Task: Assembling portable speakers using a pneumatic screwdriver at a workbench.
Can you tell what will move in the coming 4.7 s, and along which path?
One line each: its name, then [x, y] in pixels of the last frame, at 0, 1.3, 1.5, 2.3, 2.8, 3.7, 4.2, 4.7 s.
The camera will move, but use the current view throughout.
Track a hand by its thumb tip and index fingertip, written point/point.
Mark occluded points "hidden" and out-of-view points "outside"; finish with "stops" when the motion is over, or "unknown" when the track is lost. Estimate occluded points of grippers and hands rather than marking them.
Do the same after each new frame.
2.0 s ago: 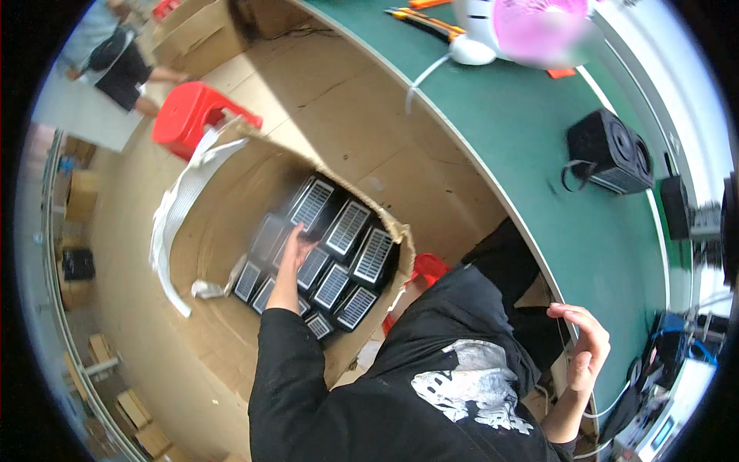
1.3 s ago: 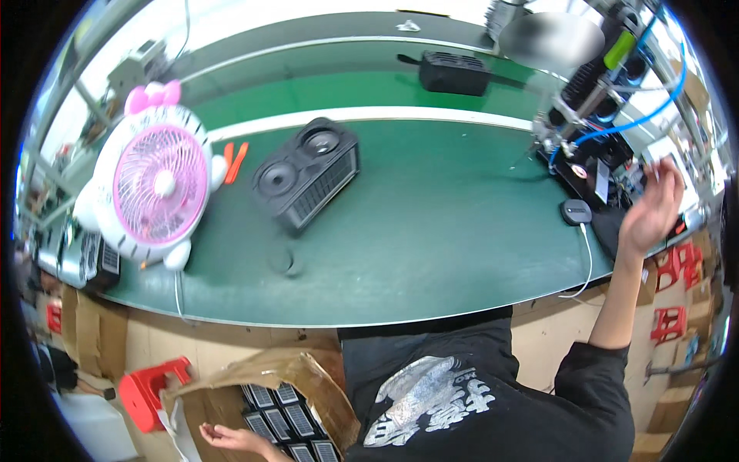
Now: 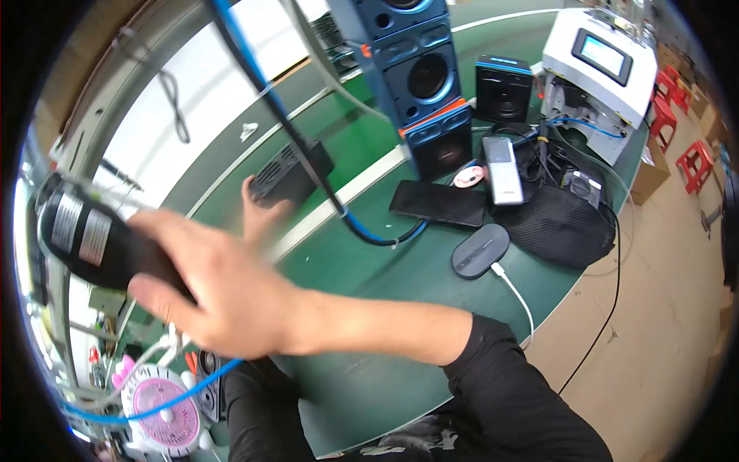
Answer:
black portable solar speaker: [292, 174] [319, 390] [343, 381] [331, 409] [331, 401] [351, 384] [340, 396] [338, 397]
black and green pneumatic screwdriver: [129, 259] [235, 320] stops
left hand: [288, 203]/[253, 176] [366, 441]/[288, 424] outside/[336, 439] [342, 429]/[309, 386] [366, 426]/[318, 370] [374, 425]/[324, 367] [369, 429]/[320, 371] [369, 430]/[319, 373]
right hand: [142, 290]/[141, 224] [337, 440]/[304, 400] [371, 457]/[339, 414] [384, 430]/[330, 364] [366, 398]/[362, 382] [381, 373]/[373, 373] [369, 382]/[364, 379] [365, 382]/[361, 380]

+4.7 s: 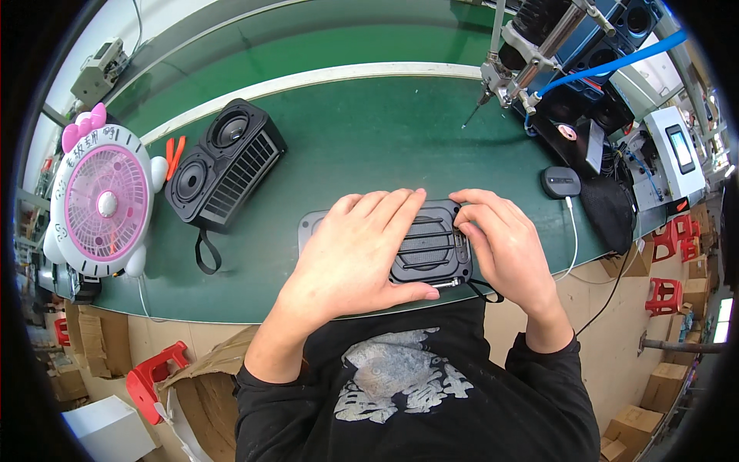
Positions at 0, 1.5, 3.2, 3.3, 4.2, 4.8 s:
black portable solar speaker: [390, 243] [396, 243] [413, 242] [413, 242] [410, 241] [373, 256]

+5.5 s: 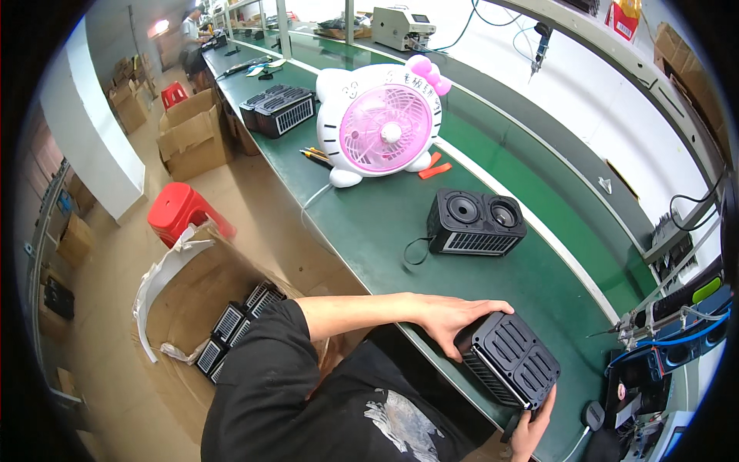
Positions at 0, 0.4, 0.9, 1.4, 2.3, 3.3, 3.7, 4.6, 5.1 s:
black portable solar speaker: [508, 359] [478, 360] [258, 174] [287, 121] [296, 139] stops
black portable solar speaker: [476, 223] [476, 223] [476, 223] [476, 223] [476, 223] [482, 292] [509, 364] [508, 360] [517, 367]
left hand: [456, 361]/[512, 308] [419, 375]/[455, 317] [249, 221]/[206, 182] [288, 146]/[256, 122] [418, 248]/[415, 173] [436, 302]/[448, 240] [467, 327]/[465, 328] [483, 318]/[461, 328] [494, 354]/[504, 311]
right hand: [529, 410]/[551, 383] [524, 406]/[545, 378] [519, 400]/[541, 372] [515, 404]/[539, 375] [507, 400]/[531, 374] [515, 400]/[564, 361] [509, 419]/[557, 359] [529, 399]/[534, 373] [526, 418]/[541, 381]

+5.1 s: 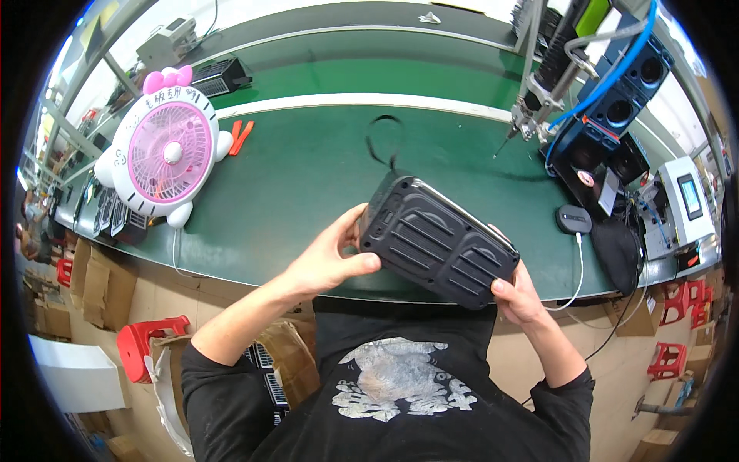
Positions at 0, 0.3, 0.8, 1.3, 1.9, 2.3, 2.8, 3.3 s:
black portable solar speaker: [438, 243] [444, 244] [455, 261] [429, 220] [429, 220] [427, 224] [427, 230] [434, 234]
left hand: [379, 260]/[378, 204] [411, 297]/[398, 189] [413, 314]/[440, 196] [450, 152]/[451, 168] [467, 199]/[448, 175] [461, 212]/[448, 182] [466, 223]/[454, 190] [481, 229]/[460, 197]
right hand: [491, 284]/[485, 232] [472, 318]/[482, 236] [459, 331]/[459, 252] [440, 249]/[432, 235] [426, 232]/[399, 234] [426, 239]/[394, 256] [457, 268]/[422, 301] [488, 210]/[490, 203]

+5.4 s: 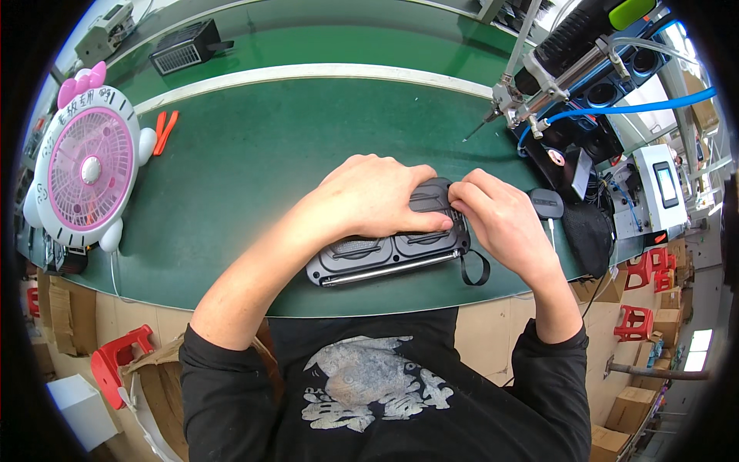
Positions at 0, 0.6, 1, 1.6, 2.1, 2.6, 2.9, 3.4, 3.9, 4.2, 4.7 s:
black and green pneumatic screwdriver: [566, 49] [566, 49] [566, 49] [566, 49] [590, 63] [616, 81] [606, 74] [561, 100] [714, 168] [670, 198] [651, 200]
left hand: [446, 229]/[420, 187] [447, 226]/[421, 187] [447, 229]/[422, 190] [445, 225]/[413, 182] [432, 262]/[406, 176] [437, 261]/[410, 182] [437, 262]/[414, 178] [439, 263]/[416, 184] [435, 257]/[413, 177] stops
right hand: [461, 211]/[459, 199] [459, 207]/[461, 200] [459, 205]/[461, 199] [616, 107]/[599, 94] [651, 13]/outside unknown

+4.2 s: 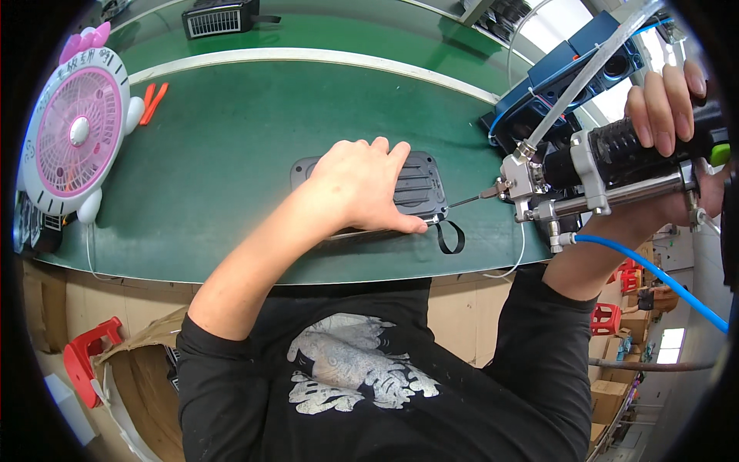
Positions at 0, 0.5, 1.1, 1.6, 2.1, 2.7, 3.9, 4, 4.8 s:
black portable solar speaker: [369, 193] [369, 194] [369, 195] [373, 199] [373, 195] [373, 197] [408, 191] stops
black and green pneumatic screwdriver: [624, 150] [610, 156] [596, 151] [589, 45] [537, 27] [502, 24] [599, 133] [595, 144] [597, 151]
left hand: [413, 226]/[392, 154] [414, 230]/[390, 155] [414, 232]/[390, 157] [333, 227]/[326, 140] [329, 200]/[303, 152] [328, 196]/[319, 156] [376, 189]/[344, 143] [376, 191]/[342, 143] [377, 197]/[346, 143]

